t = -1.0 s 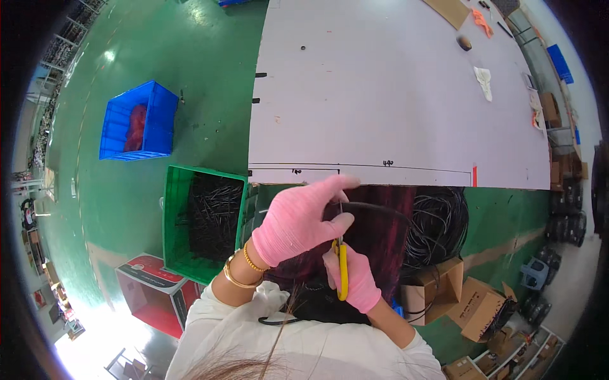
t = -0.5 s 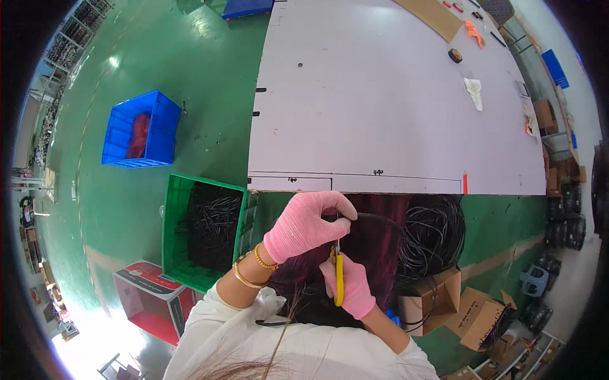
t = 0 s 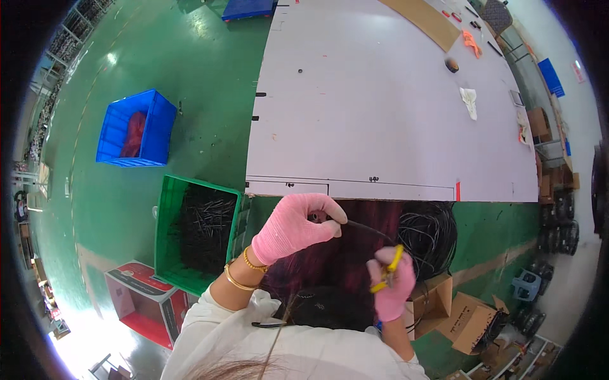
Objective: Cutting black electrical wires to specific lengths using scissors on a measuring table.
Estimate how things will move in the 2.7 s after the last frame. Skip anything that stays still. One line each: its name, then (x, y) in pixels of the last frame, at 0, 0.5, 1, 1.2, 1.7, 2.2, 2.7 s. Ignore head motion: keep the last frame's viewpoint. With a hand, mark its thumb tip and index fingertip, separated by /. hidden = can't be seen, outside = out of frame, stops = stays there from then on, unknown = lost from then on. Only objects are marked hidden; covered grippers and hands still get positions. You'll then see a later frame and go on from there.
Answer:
yellow-handled scissors: (388, 272) (379, 233) (365, 249) (402, 262) (494, 323) (466, 332) (446, 219)
bundle of long black wires: (369, 229) (329, 214) (344, 238) (340, 236) (446, 285) (452, 302) (311, 313)
left hand: (334, 226)/(339, 224) (222, 217)/(218, 201) (313, 233)/(324, 224) (271, 212)/(285, 201) (380, 234)/(401, 224) (394, 222)/(411, 179) (215, 295)/(234, 293)
right hand: (366, 264)/(375, 258) (361, 229)/(363, 223) (353, 252)/(352, 239) (398, 267)/(403, 261) (492, 320)/(495, 317) (467, 324)/(472, 324) (451, 230)/(460, 214)

